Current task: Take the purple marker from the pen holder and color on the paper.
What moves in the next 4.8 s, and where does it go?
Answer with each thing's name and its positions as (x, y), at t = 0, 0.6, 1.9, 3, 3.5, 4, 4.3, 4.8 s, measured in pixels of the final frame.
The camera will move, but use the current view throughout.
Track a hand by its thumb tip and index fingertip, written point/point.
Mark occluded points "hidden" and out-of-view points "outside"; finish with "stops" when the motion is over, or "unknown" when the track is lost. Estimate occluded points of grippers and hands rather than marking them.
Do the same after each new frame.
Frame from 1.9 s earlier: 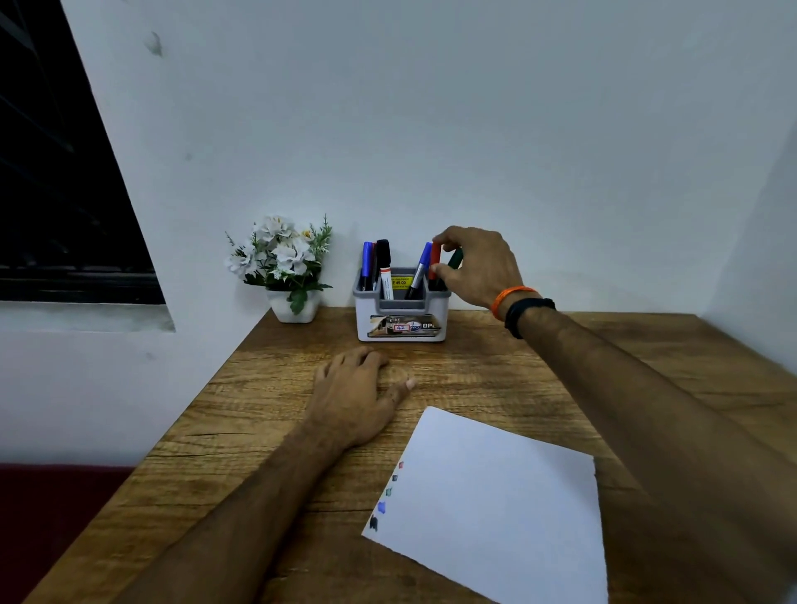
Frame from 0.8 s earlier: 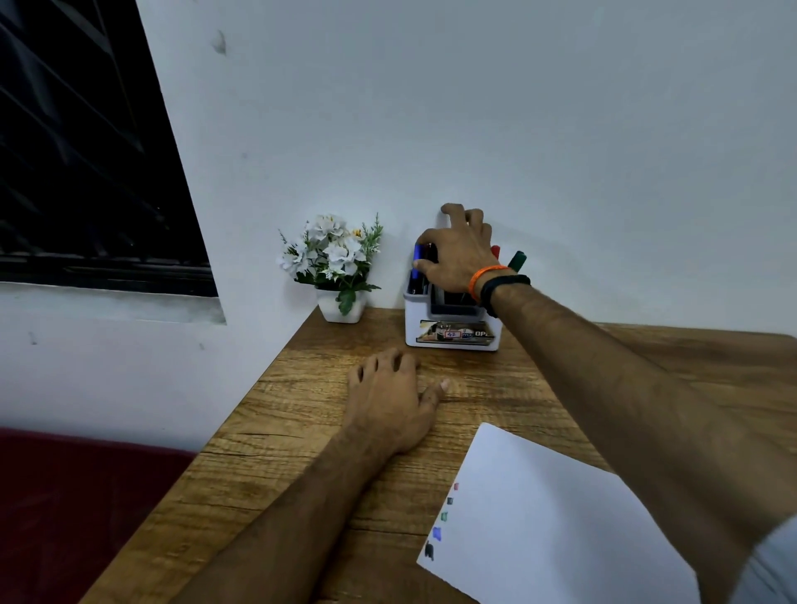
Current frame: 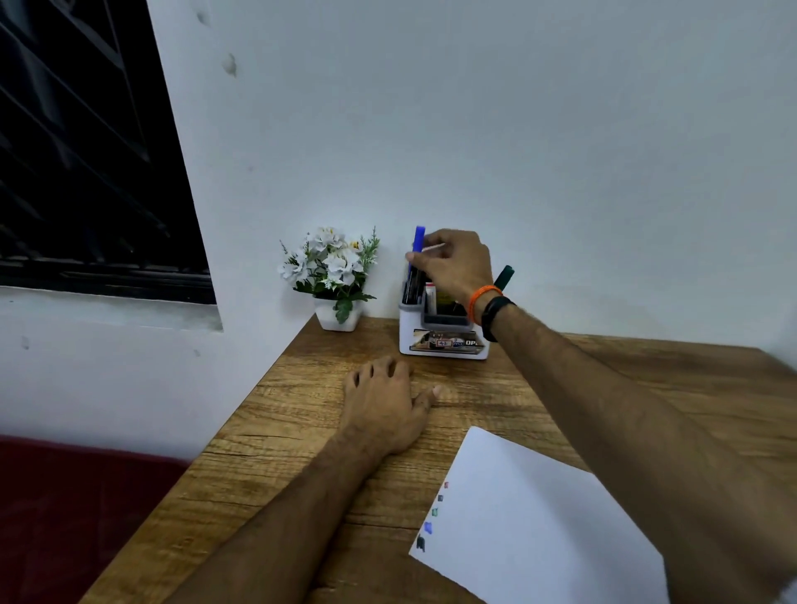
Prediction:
purple marker with black barrel: (413, 265) (508, 426) (530, 405) (529, 419) (530, 423) (519, 431) stops
purple marker cap: (418, 239) (478, 369) hidden (416, 401) stops
left hand: (437, 383)/(408, 365) (465, 341)/(470, 357) (500, 415)/(508, 426) (465, 425)/(443, 402) (466, 430)/(443, 398) stops
right hand: (406, 254)/(418, 248) (486, 389)/(493, 363) (490, 389)/(510, 414) (484, 432)/(473, 435) (475, 446)/(464, 449) (467, 454)/(459, 459) stops

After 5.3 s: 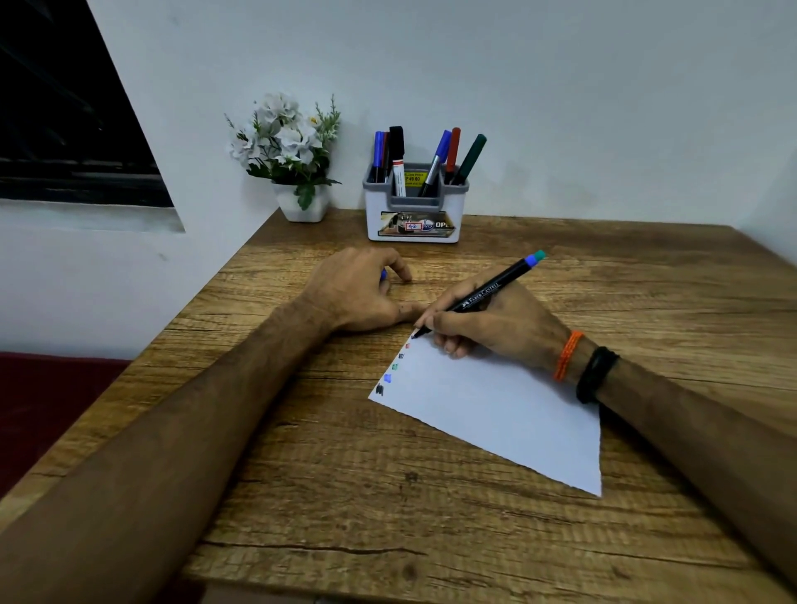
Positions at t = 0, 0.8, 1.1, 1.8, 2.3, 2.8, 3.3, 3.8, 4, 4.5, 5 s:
purple marker with black barrel: (481, 294) (481, 291) (481, 292) (482, 290) (481, 290) (512, 255) (485, 252) (459, 254) (448, 253) (446, 257) (438, 247)
purple marker cap: (384, 275) (384, 275) (384, 275) (383, 276) (384, 275) (380, 262) (400, 254) (400, 251) (399, 242) (403, 242) (410, 208)
left hand: (429, 301)/(409, 275) (427, 301)/(409, 274) (428, 300)/(410, 275) (430, 302)/(411, 276) (428, 303)/(410, 276) (400, 265)/(404, 250) (411, 263)/(420, 248) (416, 253)/(419, 244) (411, 228)/(416, 245) (416, 220)/(408, 250) (418, 212)/(393, 190)
right hand: (432, 319)/(422, 323) (432, 317)/(424, 321) (429, 316)/(423, 322) (432, 316)/(424, 322) (432, 315)/(424, 320) (448, 260)/(456, 265) (494, 239)/(450, 242) (470, 243)/(453, 243) (469, 246)/(460, 261) (461, 253)/(462, 269) (444, 268)/(456, 197)

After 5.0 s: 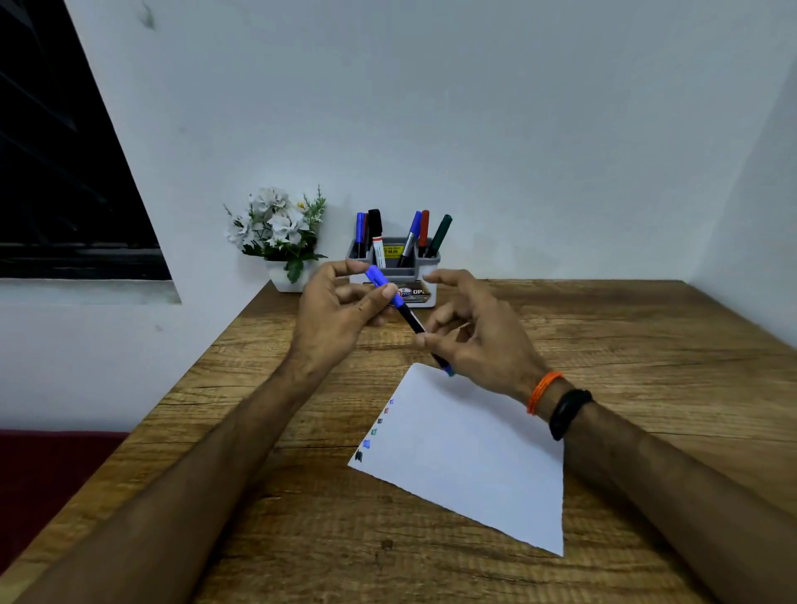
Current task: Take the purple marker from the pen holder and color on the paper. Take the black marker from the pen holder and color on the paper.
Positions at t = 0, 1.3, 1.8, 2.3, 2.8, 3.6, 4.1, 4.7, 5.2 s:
purple marker with black barrel: (410, 319) (439, 202) (428, 220) (414, 234) hidden hidden hidden hidden (414, 236)
purple marker cap: (384, 285) (445, 166) (430, 202) (411, 224) hidden hidden hidden hidden (412, 229)
slim black marker: hidden hidden hidden hidden hidden hidden (356, 229) (403, 280) (422, 340)
black marker cap: hidden hidden hidden hidden hidden hidden (354, 215) (406, 230) (408, 293)
left hand: (391, 289)/(368, 270) (400, 335)/(380, 319) (400, 334)/(379, 319) (399, 334)/(378, 319) (377, 326)/(354, 314) (377, 325)/(353, 313) (377, 325)/(353, 312) (403, 311)/(391, 292) (422, 315)/(417, 305)
right hand: (416, 338)/(423, 276) (426, 212)/(454, 141) (420, 226)/(435, 182) (426, 229)/(427, 221) (366, 225)/(371, 202) (357, 231)/(362, 212) (341, 225)/(355, 195) (391, 227)/(401, 217) (403, 284)/(415, 276)

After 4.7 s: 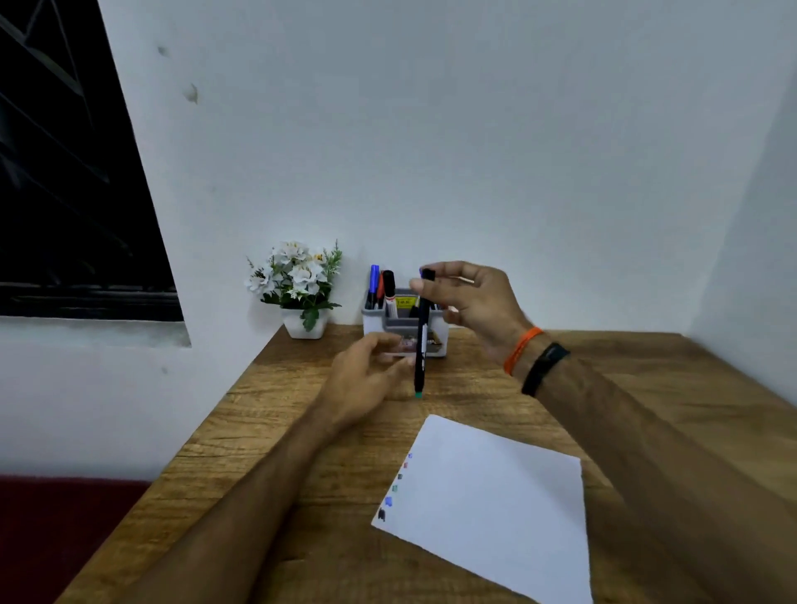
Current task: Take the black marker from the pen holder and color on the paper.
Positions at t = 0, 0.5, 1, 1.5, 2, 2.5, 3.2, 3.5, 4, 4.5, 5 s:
slim black marker: (422, 334) (441, 393) (438, 366) (457, 377) (470, 365) (475, 400) (467, 405) stops
black marker cap: (426, 288) (428, 347) (400, 396) (415, 393) (387, 396) (384, 400) hidden hidden hidden hidden hidden
left hand: (420, 363)/(407, 342) (442, 369)/(435, 357) (430, 382)/(431, 379) (448, 389)/(459, 400) (439, 416)/(425, 384) (424, 418)/(416, 394) (431, 425)/(417, 395) stops
right hand: (413, 285)/(421, 274) (425, 339)/(434, 330) (448, 352)/(446, 352) (430, 362)/(452, 385) (464, 341)/(449, 350) (432, 414)/(421, 420) (429, 430)/(425, 433) stops

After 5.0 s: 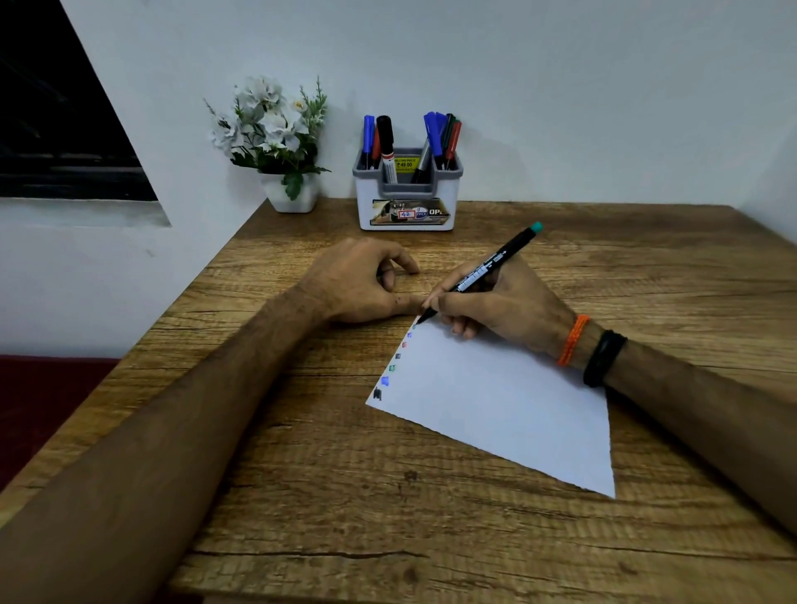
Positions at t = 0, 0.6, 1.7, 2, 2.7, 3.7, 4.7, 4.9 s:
slim black marker: (479, 273) (479, 273) (504, 234) (497, 234) (444, 241) (434, 218) (470, 169) (466, 118)
black marker cap: hidden hidden (401, 246) (404, 247) (391, 230) (400, 186) (481, 113) (478, 65)
left hand: (435, 299)/(420, 269) (435, 300)/(420, 269) (412, 266)/(403, 239) (410, 260)/(415, 244) (415, 218)/(413, 237) (421, 194)/(396, 175) (420, 250)/(394, 227) (418, 259)/(397, 238)
right hand: (436, 302)/(429, 305) (433, 303)/(428, 307) (472, 229)/(469, 232) (495, 225)/(467, 229) (466, 232)/(457, 247) (452, 237)/(455, 219) (462, 178)/(484, 62) (459, 131)/(485, 15)

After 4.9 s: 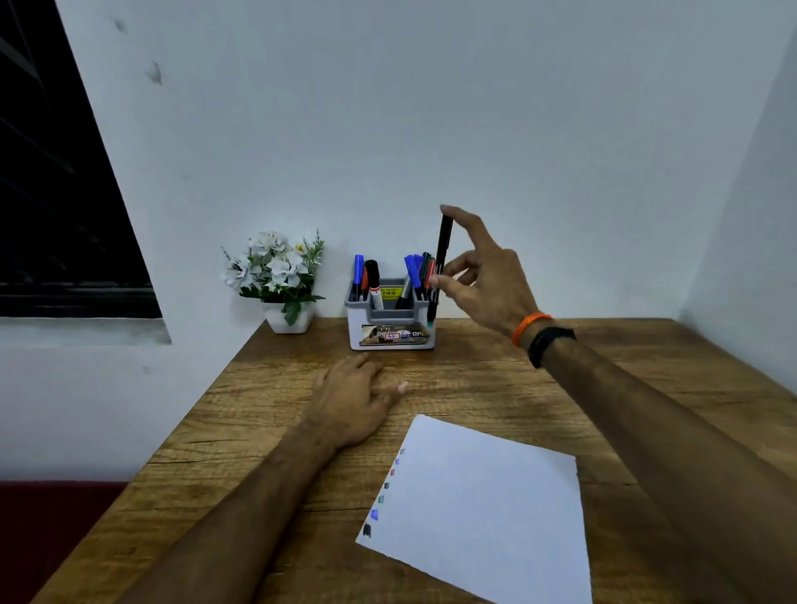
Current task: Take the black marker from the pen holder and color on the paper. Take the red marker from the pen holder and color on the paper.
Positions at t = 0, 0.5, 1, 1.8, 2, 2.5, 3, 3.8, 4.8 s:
black marker cap: (445, 233) (427, 266) hidden hidden hidden hidden hidden (438, 274) (438, 274)
red marker with black barrel: (365, 283) (365, 283) (365, 283) (365, 283) (365, 283) (365, 283) (352, 276) (457, 387) (446, 378)
thick white marker with black cap: (375, 285) (375, 285) (375, 285) (400, 288) stops
left hand: (403, 382)/(384, 360) (404, 381)/(382, 362) (404, 381)/(382, 362) (404, 381)/(382, 362) (403, 381)/(381, 361) (402, 381)/(381, 359) (403, 380)/(381, 360) (399, 332)/(404, 348) (423, 377)/(425, 378)
right hand: (433, 279)/(446, 204) (428, 282)/(423, 246) (407, 274)/(407, 250) (414, 279)/(398, 249) (391, 269)/(384, 251) (367, 264)/(367, 257) (342, 283)/(354, 254) (422, 345)/(438, 328) (450, 385)/(446, 374)

